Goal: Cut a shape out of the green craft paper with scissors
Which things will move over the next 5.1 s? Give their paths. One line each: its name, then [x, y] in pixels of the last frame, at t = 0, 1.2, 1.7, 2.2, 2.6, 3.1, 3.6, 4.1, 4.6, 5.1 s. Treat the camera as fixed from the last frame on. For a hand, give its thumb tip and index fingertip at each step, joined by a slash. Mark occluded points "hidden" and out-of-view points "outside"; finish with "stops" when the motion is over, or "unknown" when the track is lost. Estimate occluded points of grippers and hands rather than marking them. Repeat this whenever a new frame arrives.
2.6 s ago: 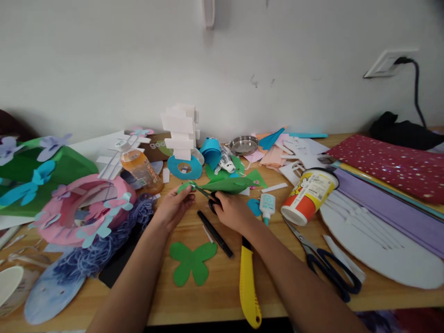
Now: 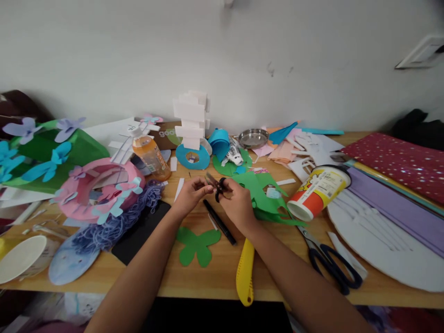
small black-handled scissors: [218, 187] [224, 180] [223, 181] [221, 182] [221, 181] [222, 182] [220, 183] [216, 185] [215, 185] [213, 183]
small green paper cutout: hidden [188, 235] [194, 245] [210, 244] [210, 244] [208, 243] [189, 241] stops
left hand: [214, 187]/[210, 188] [199, 240]/[196, 240] [198, 249]/[199, 232] [197, 271]/[202, 251] [196, 271]/[201, 249] [197, 270]/[201, 247] [200, 272]/[206, 251] [200, 272]/[207, 251] [198, 272]/[207, 252] [196, 271]/[205, 251]

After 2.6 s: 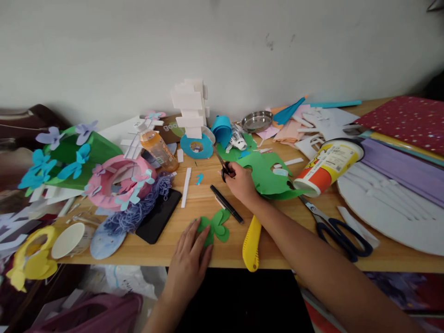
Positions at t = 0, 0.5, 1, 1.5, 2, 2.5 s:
small black-handled scissors: [225, 166] [225, 167] [224, 168] [221, 171] [219, 171] [215, 168]
small green paper cutout: [219, 223] [216, 222] [199, 221] stops
right hand: [221, 172]/[223, 171] [221, 173]/[222, 171] [221, 174]/[221, 172] [220, 177]/[219, 174] [226, 176]/[226, 171] [217, 176]/[212, 175]

